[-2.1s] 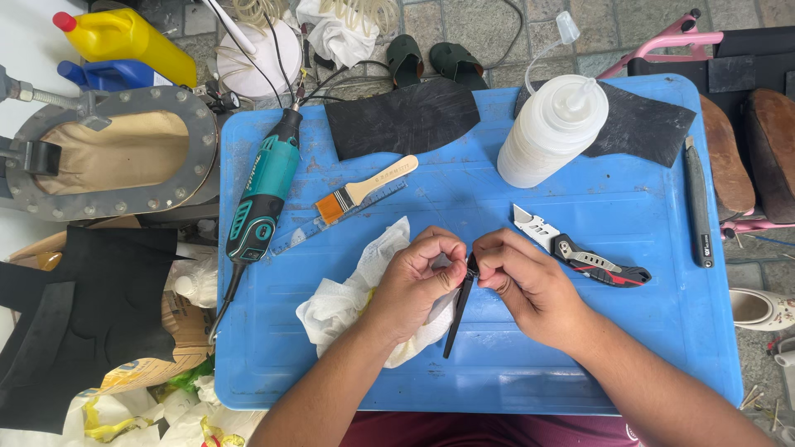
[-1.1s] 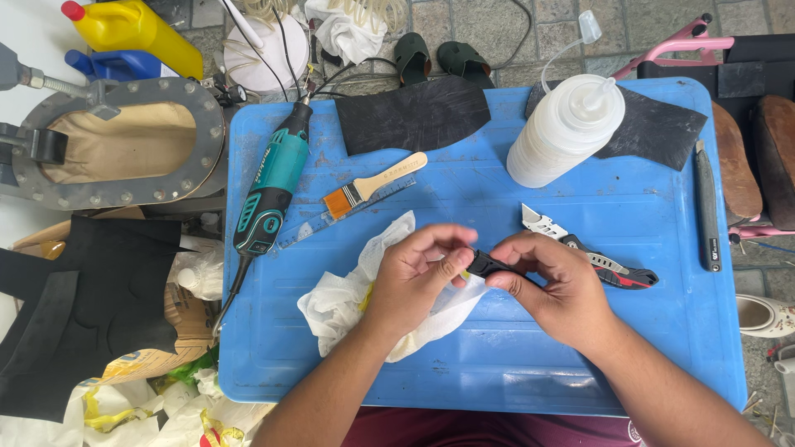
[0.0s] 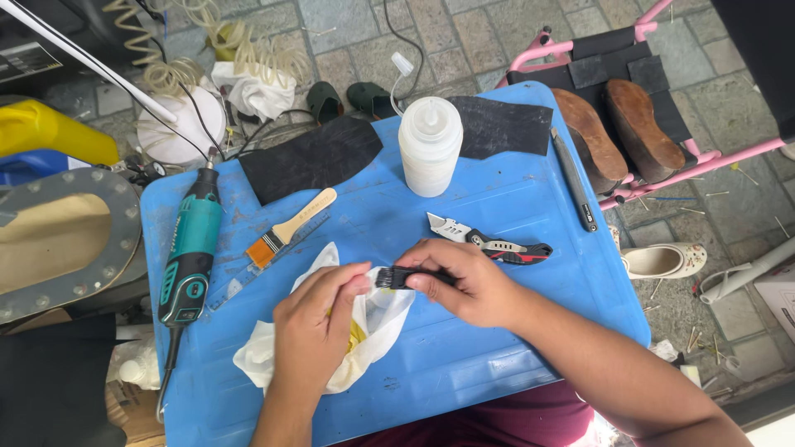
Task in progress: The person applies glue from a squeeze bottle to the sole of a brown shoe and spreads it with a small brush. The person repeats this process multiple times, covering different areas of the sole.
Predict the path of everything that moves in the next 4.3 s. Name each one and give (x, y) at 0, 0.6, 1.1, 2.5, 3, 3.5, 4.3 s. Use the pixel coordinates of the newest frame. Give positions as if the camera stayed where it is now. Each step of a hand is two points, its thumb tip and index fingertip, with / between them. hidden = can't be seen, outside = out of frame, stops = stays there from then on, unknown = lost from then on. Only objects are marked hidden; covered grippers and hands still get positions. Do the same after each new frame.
small black brush: (420, 277) (573, 200) (508, 247) (444, 296) (421, 335) (369, 349) (693, 215)
yellow-stained white tissue: (353, 329) (340, 326) outside (336, 313) (282, 357) (254, 408) (277, 323)
left hand: (359, 281)/(362, 266) (351, 375)/(326, 320) outside (297, 321)/(289, 337) (185, 344)/(177, 355) outside/(300, 387) (284, 347)/(277, 292)
right hand: (413, 282)/(402, 271) (553, 205)/(553, 182) (506, 258)/(512, 219) (420, 294)/(419, 312) (400, 329)/(400, 346) (359, 336)/(344, 326) (643, 214)/(651, 203)

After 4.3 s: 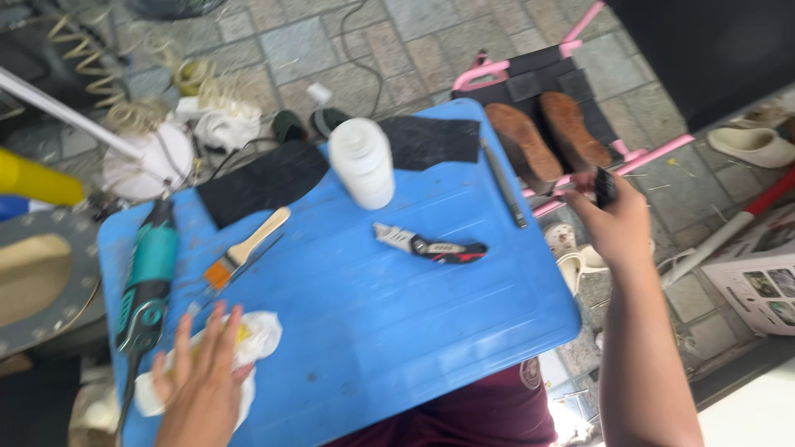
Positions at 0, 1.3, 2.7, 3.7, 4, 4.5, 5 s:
small black brush: (605, 190) (527, 313) (302, 324) (300, 354) stops
yellow-stained white tissue: (236, 348) (127, 394) (127, 394) (127, 394) (127, 394) (127, 394) (145, 405)
white squeeze glue bottle: (363, 164) (363, 164) (363, 164) (363, 164) (363, 164) (346, 207) (323, 226)
brown shoe: (523, 147) (451, 302) (259, 327) (259, 327) (299, 309) (285, 346) (285, 346)
left hand: (246, 372)/(233, 317) (435, 342)/(397, 263) (282, 425)/(274, 379) (276, 315)/(310, 273) (309, 289)/(316, 275) (178, 324)/(149, 295) (147, 384)/(146, 388)
right hand: (568, 196)/(575, 185) (520, 322)/(499, 258) (396, 309)/(381, 272) (399, 168)/(335, 206) (402, 160)/(339, 165) (375, 194)/(343, 181) (337, 221)/(318, 203)

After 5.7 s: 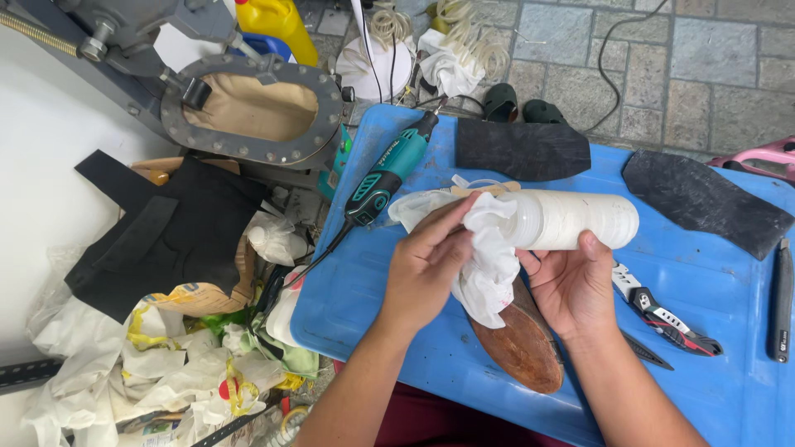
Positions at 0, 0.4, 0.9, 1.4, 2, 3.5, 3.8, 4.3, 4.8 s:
yellow-stained white tissue: (482, 255) (486, 258) (491, 268) (411, 281) (345, 313) hidden hidden hidden hidden
white squeeze glue bottle: (565, 220) (566, 225) (567, 226) (589, 218) (646, 209) (740, 235) (720, 238) (729, 244) (741, 240)
brown shoe: (512, 328) (512, 328) (512, 328) (512, 328) (512, 328) (506, 272) (511, 279) (511, 286) (520, 287)
left hand: (469, 234)/(470, 198) (461, 220)/(469, 207) (487, 238)/(478, 214) (376, 230)/(366, 218) (364, 261)/(348, 237) (527, 247)/(497, 226) (539, 252)/(546, 206) (537, 240)/(532, 216) (546, 280)/(543, 213)
right hand: (591, 231)/(554, 203) (596, 232)/(562, 208) (598, 233)/(557, 207) (623, 231)/(580, 201) (699, 225)/(635, 192) outside/(722, 207) (757, 255)/(695, 211) (743, 257)/(727, 217) (762, 262)/(718, 222)

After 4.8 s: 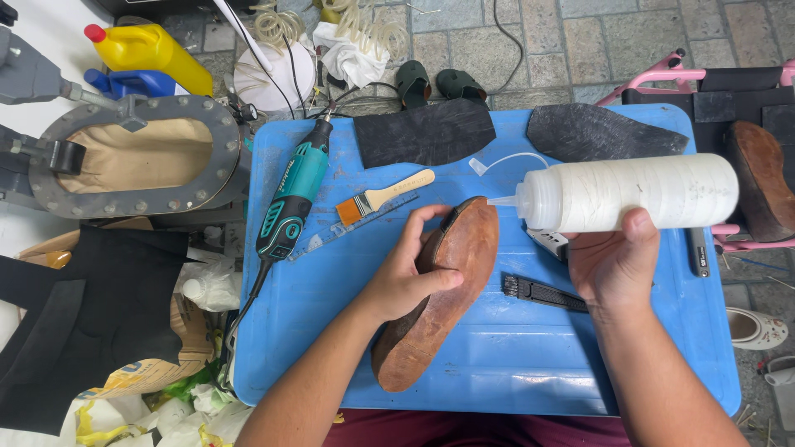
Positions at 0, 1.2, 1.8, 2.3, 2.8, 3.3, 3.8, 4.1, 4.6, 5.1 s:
white squeeze glue bottle: (625, 194) (615, 196) (615, 197) (616, 198) (615, 203) (609, 207) (599, 213) (590, 218) (586, 226) (583, 235)
brown shoe: (439, 293) (461, 299) (460, 300) (461, 301) (460, 302) (458, 301) stops
left hand: (461, 279)/(449, 207) (432, 229)/(464, 202) (432, 230)/(464, 203) (431, 229)/(465, 203) (430, 230)/(464, 204) (422, 228)/(462, 204) (422, 228)/(456, 206) stops
right hand: (643, 215)/(607, 176) (609, 215)/(622, 184) (606, 213)/(624, 184) (608, 214)/(621, 187) (606, 220)/(621, 191) (602, 228)/(614, 194) (592, 234)/(604, 194) (580, 241)/(592, 200) (578, 252)/(583, 209) (575, 264)/(580, 210)

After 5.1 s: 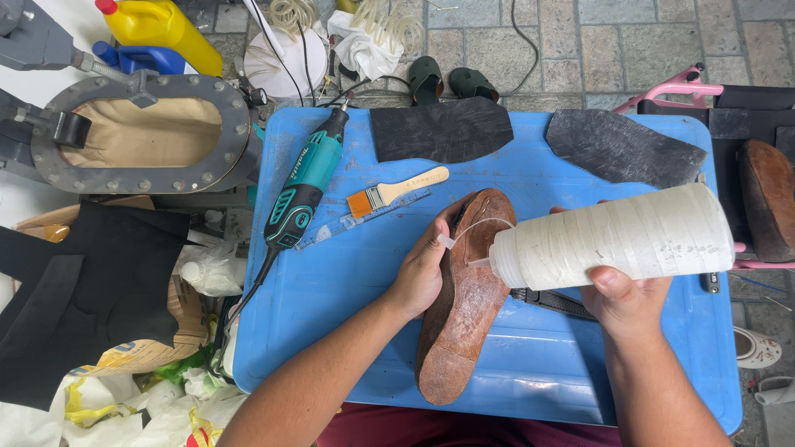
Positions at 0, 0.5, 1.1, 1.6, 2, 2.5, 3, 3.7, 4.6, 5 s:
small black brush: (559, 302) (559, 302) (559, 302) (559, 302) (559, 302) (559, 302) (589, 323) (574, 263) (544, 251) (545, 261)
white squeeze glue bottle: (611, 240) (607, 247) (599, 266) (600, 240) (659, 187) stops
brown shoe: (465, 297) (463, 296) (464, 292) (461, 296) (454, 305) (450, 310) (449, 315) (454, 323) stops
left hand: (437, 220)/(472, 201) (437, 217)/(474, 199) (433, 215)/(474, 199) (431, 219)/(469, 203) (440, 222)/(467, 213) (441, 225)/(471, 208) (445, 233)/(475, 216) (454, 241)/(471, 215) stops
right hand: (600, 269)/(605, 215) (598, 281)/(599, 215) (586, 312)/(584, 231) (669, 248)/(595, 215) (690, 199)/(576, 190) (606, 314)/(576, 291) (586, 341)/(595, 320) (540, 257)/(549, 240) (519, 246)/(528, 233) (518, 257)/(527, 243)

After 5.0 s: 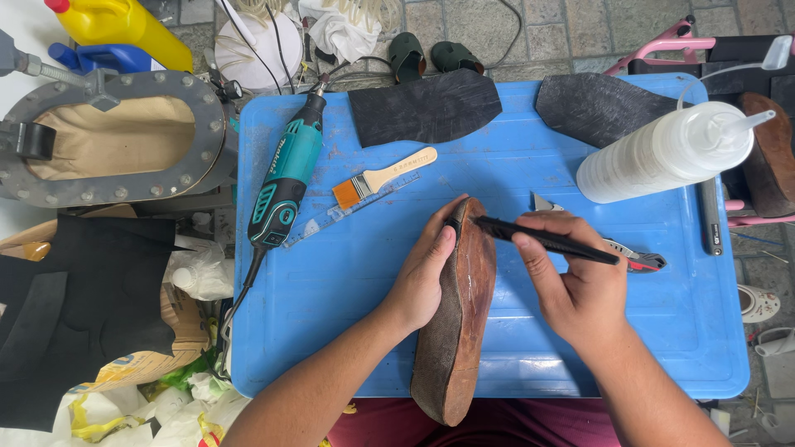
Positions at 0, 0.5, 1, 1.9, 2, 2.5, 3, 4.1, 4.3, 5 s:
small black brush: (547, 240) (538, 233) (535, 241) (534, 246) (535, 249) (530, 269) (529, 258) (519, 286) (530, 309) (514, 286)
left hand: (446, 224)/(467, 199) (445, 225)/(467, 199) (443, 224)/(466, 200) (439, 221)/(468, 198) (439, 222)/(466, 199) (436, 222)/(465, 201) (435, 217)/(464, 199) (431, 216)/(464, 198) stops
right hand: (518, 238)/(526, 222) (509, 231)/(520, 215) (507, 243)/(517, 224) (506, 245)/(515, 227) (507, 247)/(516, 229) (505, 273)/(514, 253) (506, 260)/(515, 241) (494, 287)/(502, 268) (505, 311)/(507, 291) (485, 290)/(492, 268)

